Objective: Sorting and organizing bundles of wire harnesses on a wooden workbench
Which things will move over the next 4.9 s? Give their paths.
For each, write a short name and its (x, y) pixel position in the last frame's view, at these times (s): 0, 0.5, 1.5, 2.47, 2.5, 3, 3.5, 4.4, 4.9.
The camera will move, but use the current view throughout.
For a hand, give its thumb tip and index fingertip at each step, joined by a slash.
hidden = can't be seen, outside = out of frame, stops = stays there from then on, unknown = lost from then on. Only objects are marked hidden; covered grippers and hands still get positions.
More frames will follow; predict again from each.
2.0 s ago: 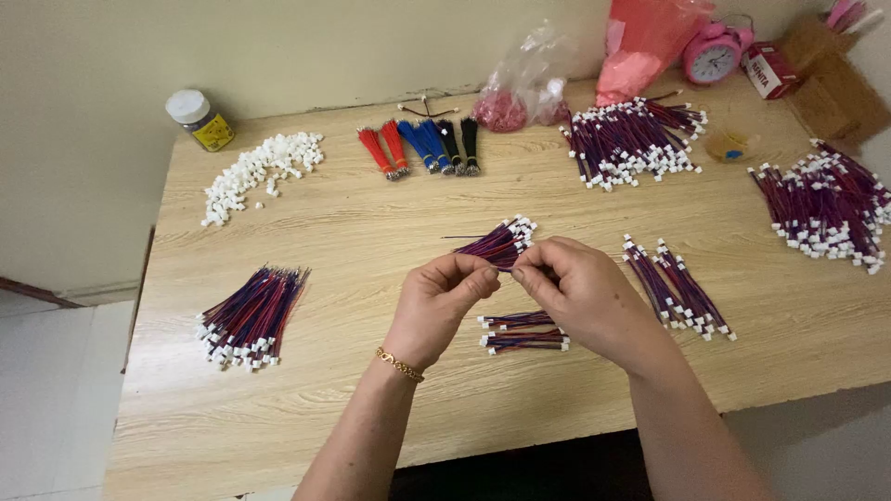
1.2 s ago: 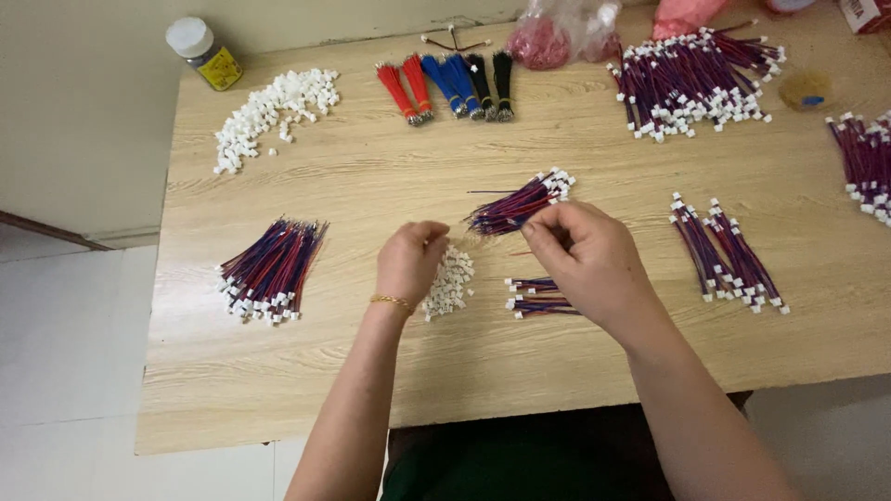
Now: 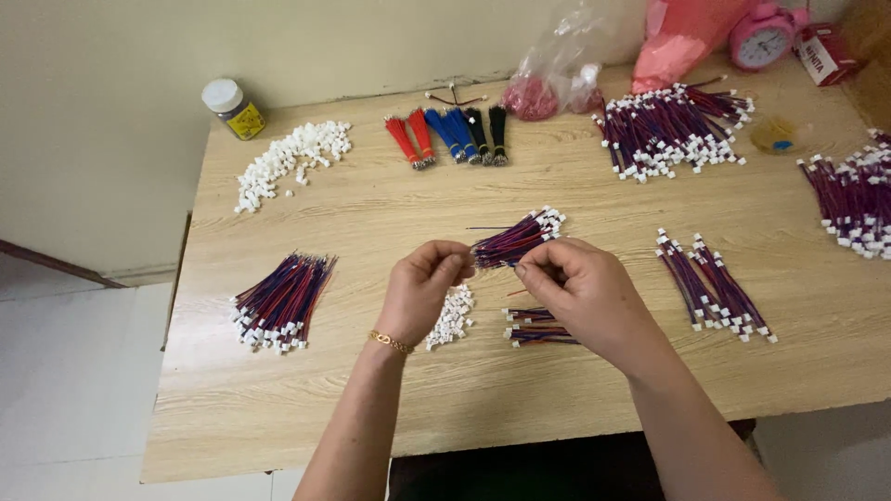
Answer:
red and blue wire harness: (526, 273) (555, 278) stops
small white connector housing: (466, 262) (505, 265) (508, 270) (508, 273) (508, 273) (511, 274) stops
left hand: (460, 259)/(469, 250) (497, 269)/(502, 256) (498, 269)/(507, 260) (501, 273)/(507, 261) (501, 273)/(507, 260) (504, 271)/(510, 260) (503, 274)/(509, 262) (507, 279)/(512, 267) (505, 281)/(511, 269)
right hand: (523, 268)/(521, 272) (531, 273)/(534, 278) (533, 274)/(533, 285) (531, 279)/(532, 288) (530, 279)/(531, 289) (529, 286)/(534, 288) (531, 281)/(534, 288) (531, 287)/(538, 290) (535, 278)/(535, 282)

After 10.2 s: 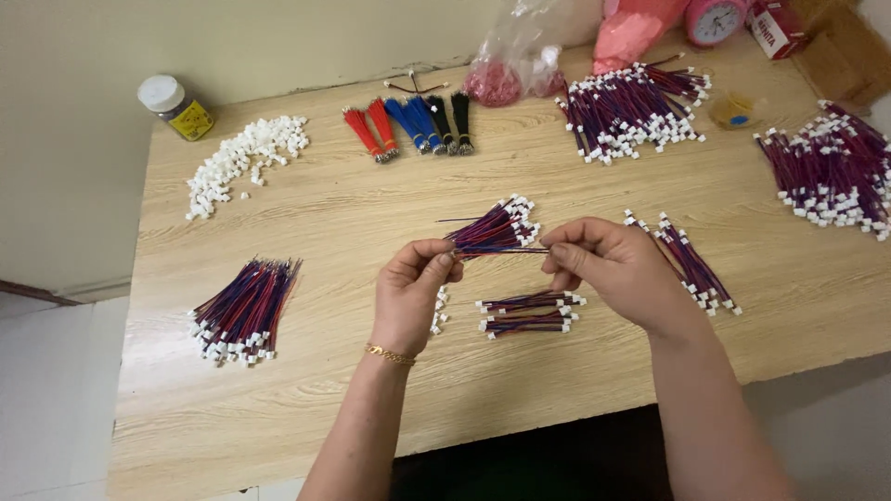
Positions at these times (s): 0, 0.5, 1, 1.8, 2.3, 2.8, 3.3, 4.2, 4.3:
red and blue wire harness: (501, 250) (527, 298) (527, 298) hidden hidden hidden hidden hidden hidden
red and blue wire harness: hidden hidden (496, 245) (521, 252) (495, 265) (495, 266) (494, 260) (492, 281) (491, 281)
left hand: (447, 256)/(449, 247) (458, 279)/(464, 269) (459, 271)/(458, 255) (468, 269)/(469, 264) (481, 276)/(485, 271) (478, 269)/(481, 265) (474, 264)/(476, 258) (471, 284)/(472, 285) (471, 285)/(471, 285)
right hand: (552, 249)/(544, 247) (540, 262)/(545, 255) (530, 239)/(533, 233) (572, 241)/(578, 234) (501, 269)/(500, 266) (496, 269)/(492, 272) (495, 266)/(491, 266) (497, 283)/(491, 282) (493, 284)/(489, 287)

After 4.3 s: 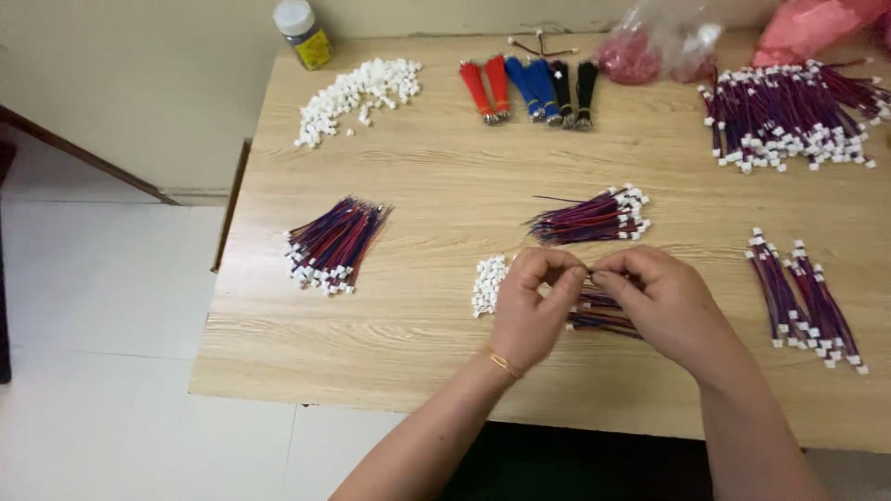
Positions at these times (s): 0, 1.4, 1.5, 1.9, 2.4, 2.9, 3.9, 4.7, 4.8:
red and blue wire harness: (599, 273) (646, 264) (647, 267) (650, 270) (648, 270) (639, 262) (642, 267) (620, 296) (620, 297)
left hand: (577, 272)/(577, 272) (594, 257)/(594, 240) (590, 256)/(591, 243) (590, 258)/(592, 242) (590, 260)/(590, 246) (583, 252)/(586, 239) (583, 255)/(586, 244) (569, 294)/(576, 289) (566, 290)/(572, 284)
right hand: (599, 276)/(591, 279) (629, 269)/(629, 275) (632, 272)/(631, 275) (634, 274)/(634, 279) (629, 275)/(631, 282) (624, 263)/(610, 257) (631, 266)/(639, 274) (643, 257)/(648, 246) (627, 251)/(632, 236)

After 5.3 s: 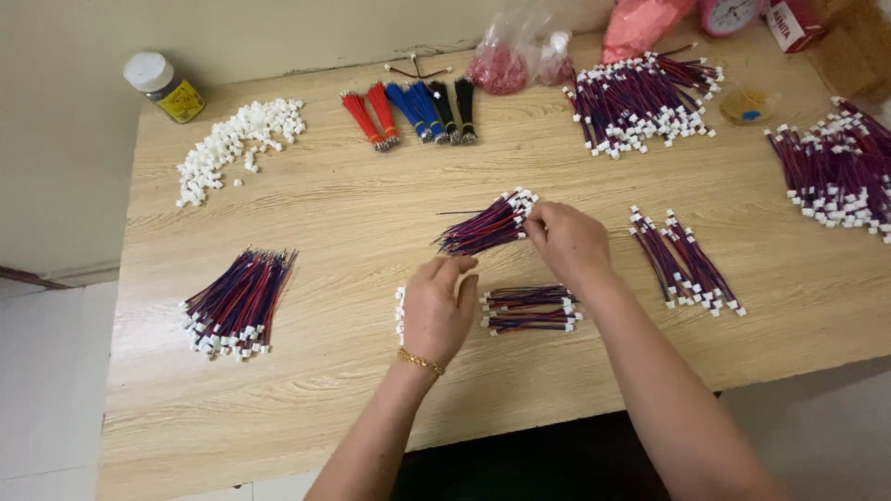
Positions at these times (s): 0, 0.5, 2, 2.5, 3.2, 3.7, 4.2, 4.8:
red and blue wire harness: hidden (484, 233) (556, 223) (525, 256) (507, 251) (494, 274) (504, 269) (515, 269)
small white connector housing: hidden hidden hidden hidden hidden hidden (442, 276) (448, 255)
left hand: (472, 277)/(476, 263) (464, 282)/(468, 269) (501, 242)/(505, 236) (515, 265)/(517, 260) (488, 248)/(495, 243) (479, 272)/(482, 266) (453, 287)/(442, 271) (451, 262)/(447, 259)
right hand: (526, 230)/(530, 224) (516, 227)/(510, 216) (602, 231)/(602, 217) (538, 258)/(528, 259) (527, 265)/(519, 270) (501, 279)/(500, 274) (509, 275)/(509, 279) (520, 276)/(518, 281)

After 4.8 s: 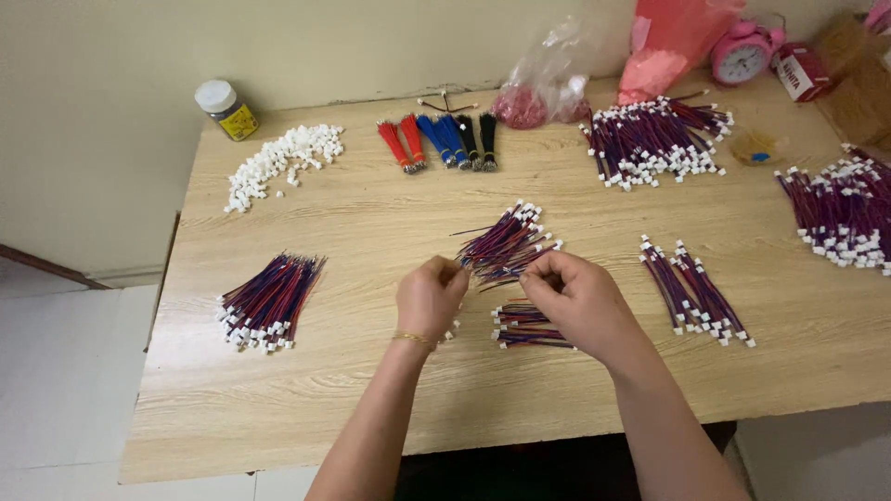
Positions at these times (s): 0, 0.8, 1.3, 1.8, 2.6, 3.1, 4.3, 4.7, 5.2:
small white connector housing: (464, 270) (503, 274) (504, 274) (502, 272) (501, 274) (502, 275) (503, 282) (504, 285) (497, 274)
left hand: (466, 276)/(462, 274) (499, 269)/(504, 268) (498, 269)/(503, 269) (498, 268)/(501, 268) (488, 268)/(494, 262) (489, 270)/(498, 262) (496, 279)/(504, 272) (491, 278)/(500, 274) (486, 270)/(494, 264)

